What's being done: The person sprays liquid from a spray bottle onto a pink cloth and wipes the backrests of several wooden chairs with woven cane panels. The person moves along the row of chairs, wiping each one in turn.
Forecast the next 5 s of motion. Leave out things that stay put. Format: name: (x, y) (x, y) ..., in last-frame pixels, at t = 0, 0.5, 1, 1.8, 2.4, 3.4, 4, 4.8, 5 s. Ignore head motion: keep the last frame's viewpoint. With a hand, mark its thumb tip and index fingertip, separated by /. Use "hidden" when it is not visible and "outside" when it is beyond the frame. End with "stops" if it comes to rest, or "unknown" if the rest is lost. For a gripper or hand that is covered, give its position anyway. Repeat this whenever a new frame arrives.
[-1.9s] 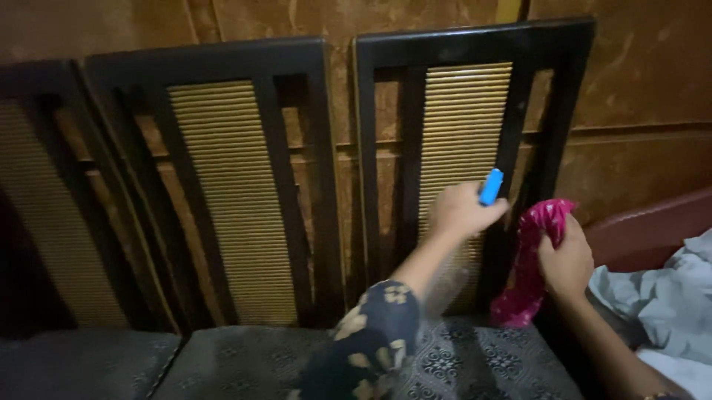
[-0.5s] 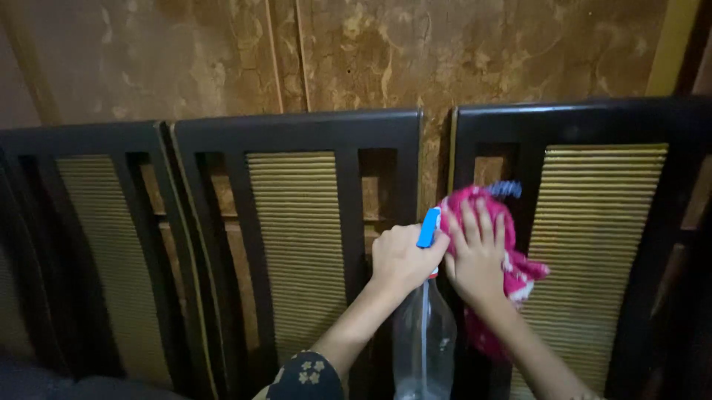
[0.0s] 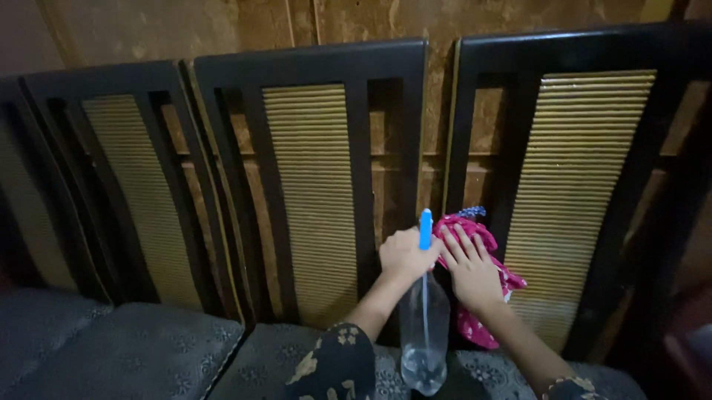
clear spray bottle with blue trigger: (424, 309) (421, 314) (406, 309) (405, 311) (352, 212) stops
pink patterned cloth: (478, 276) (484, 182) (506, 194) (497, 196) (503, 221) (465, 222) (447, 292) (467, 190) (511, 127)
left hand: (439, 241)/(427, 248) (441, 239)/(427, 247) (435, 246)/(401, 204) (435, 252)/(422, 238) (505, 201)/(506, 165) (474, 238)/(450, 186) (458, 321)/(445, 279) (481, 231)/(464, 183) (493, 142)/(472, 86)
right hand: (453, 267)/(441, 239) (463, 158)/(463, 110) (476, 165)/(476, 122) (466, 170)/(465, 131) (467, 187)/(470, 152) (432, 210)/(444, 175) (443, 278)/(456, 247) (441, 182)/(461, 148) (473, 89)/(487, 44)

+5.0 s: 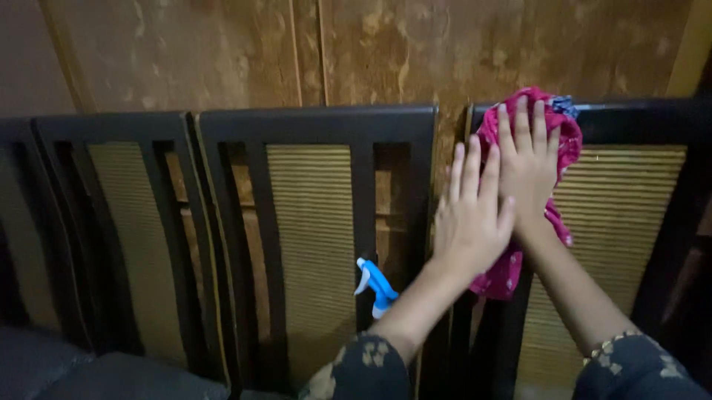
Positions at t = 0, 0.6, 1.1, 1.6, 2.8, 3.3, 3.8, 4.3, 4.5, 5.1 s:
pink patterned cloth: (528, 183) (527, 174) (640, 165) (659, 161) (676, 257) outside (669, 305) (650, 363) (650, 361) (658, 343)
left hand: (512, 200)/(491, 145) (524, 118)/(506, 86) (512, 125)/(502, 78) (523, 114)/(496, 77) (537, 135)/(495, 80) (540, 142)/(492, 83) (536, 157)/(500, 97) (531, 168)/(500, 101) (526, 172)/(494, 107) (510, 188)/(505, 125)
right hand: (489, 144)/(503, 104) (524, 136)/(528, 101) (650, 129)/(688, 71) (680, 101)/(704, 52) outside outside (690, 254)/outside (671, 310)/outside (681, 298)/outside (643, 301)/outside

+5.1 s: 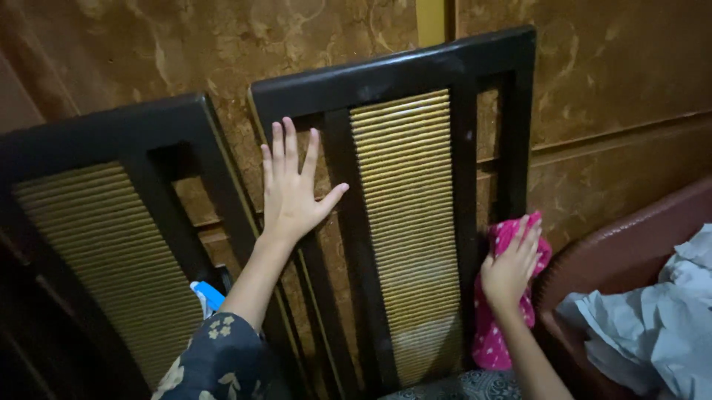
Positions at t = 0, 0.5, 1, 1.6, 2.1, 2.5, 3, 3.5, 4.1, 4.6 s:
pink patterned cloth: (503, 287) (495, 332) (469, 168) (458, 290) (387, 174) (410, 178) (357, 180) (372, 320) (401, 360) (384, 351)
left hand: (345, 188)/(313, 128) (353, 194)/(323, 126) (342, 186)/(314, 128) (341, 201)/(309, 143) (324, 186)/(276, 136) (311, 186)/(259, 143) (287, 183)/(263, 139) (292, 210)/(252, 173) (346, 369)/(323, 331) (341, 357)/(330, 320)
right hand: (490, 252)/(528, 215) (499, 306)/(507, 297) (418, 137)/(446, 82) (425, 295)/(434, 253) (338, 151)/(345, 97) (380, 126)/(420, 97) (319, 153)/(305, 107) (339, 318)/(331, 288) (385, 376)/(375, 364) (385, 348)/(387, 328)

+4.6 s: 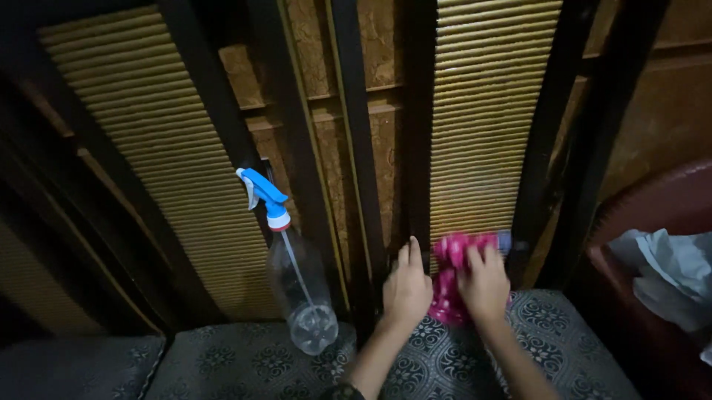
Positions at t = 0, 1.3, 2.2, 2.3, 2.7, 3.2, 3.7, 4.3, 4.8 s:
pink patterned cloth: (462, 272) (440, 308) (423, 285) (424, 304) (502, 245) (501, 291) (473, 192) (488, 172) (483, 138)
left hand: (422, 273)/(410, 235) (402, 281)/(415, 251) (411, 272)/(424, 245) (406, 269)/(413, 239) (414, 244)/(396, 207) (422, 238)/(403, 207) (424, 176)/(411, 158) (435, 186)/(414, 154) (423, 182)/(417, 154)
right hand: (462, 270)/(468, 250) (444, 296)/(455, 276) (433, 264)/(442, 248) (433, 281)/(441, 266) (521, 212)/(548, 200) (508, 280)/(525, 261) (434, 164)/(470, 141) (455, 152)/(476, 121) (447, 109)/(491, 54)

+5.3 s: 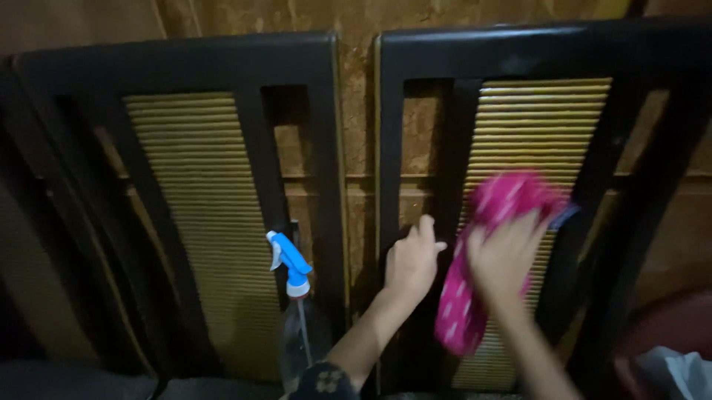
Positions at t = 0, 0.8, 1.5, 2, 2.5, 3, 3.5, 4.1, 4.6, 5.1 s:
pink patterned cloth: (492, 250) (493, 171) (463, 279) (515, 101) (665, 117) (524, 108) (664, 155) (542, 316) (607, 205) (541, 360)
left hand: (444, 243)/(426, 227) (419, 227)/(416, 212) (424, 197)/(424, 172) (481, 61)/(452, 10) (509, 87)/(479, 6) (495, 66)/(470, 12) (507, 100)/(455, 9) (511, 107)/(463, 13) (510, 109)/(457, 22) (508, 112)/(464, 35)
right hand: (480, 228)/(510, 218) (484, 153)/(514, 104) (431, 290)/(437, 255) (458, 55)/(468, 1) (697, 62)/outside (471, 72)/(492, 21) (666, 118)/outside (585, 272)/(601, 272) (586, 185)/(638, 167) (527, 363)/(555, 351)

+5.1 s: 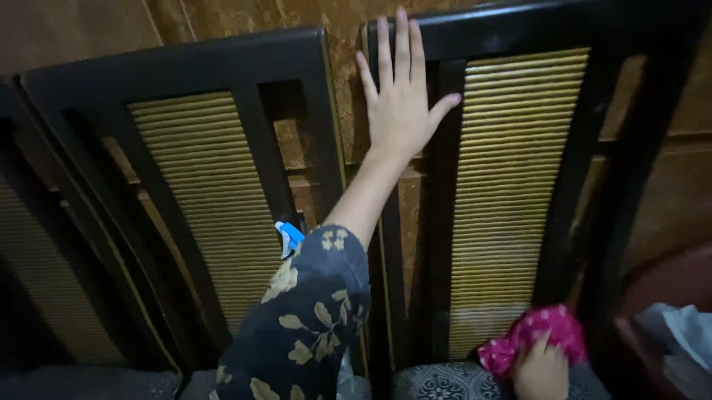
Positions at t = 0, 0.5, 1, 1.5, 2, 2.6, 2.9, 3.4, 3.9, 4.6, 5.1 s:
clear spray bottle with blue trigger: (289, 239) (289, 239) (289, 239) (289, 239) (289, 239) (502, 338) outside outside outside outside outside
pink patterned cloth: (536, 339) (513, 186) (499, 211) (474, 286) (454, 293) (494, 318) (520, 294) (523, 252) (489, 245) (481, 277) (471, 296)
left hand: (466, 92)/(409, 19) (454, 136)/(438, 51) (447, 154)/(445, 57) (422, 215)/(415, 157) (426, 257)/(381, 225) (460, 235)/(430, 222) (495, 212)/(486, 212) (460, 66)/(451, 87) (340, 136)/(341, 152) (329, 263)/(319, 280) (326, 259)/(322, 270)
right hand: (523, 343)/(550, 329) (495, 170)/(511, 147) (467, 208)/(488, 184) (463, 284)/(467, 264) (462, 260)/(461, 245) (508, 276)/(489, 272) (541, 259)/(519, 251) (548, 208)/(524, 200) (520, 196)/(504, 178) (509, 248)/(500, 231) (489, 267)/(480, 251)

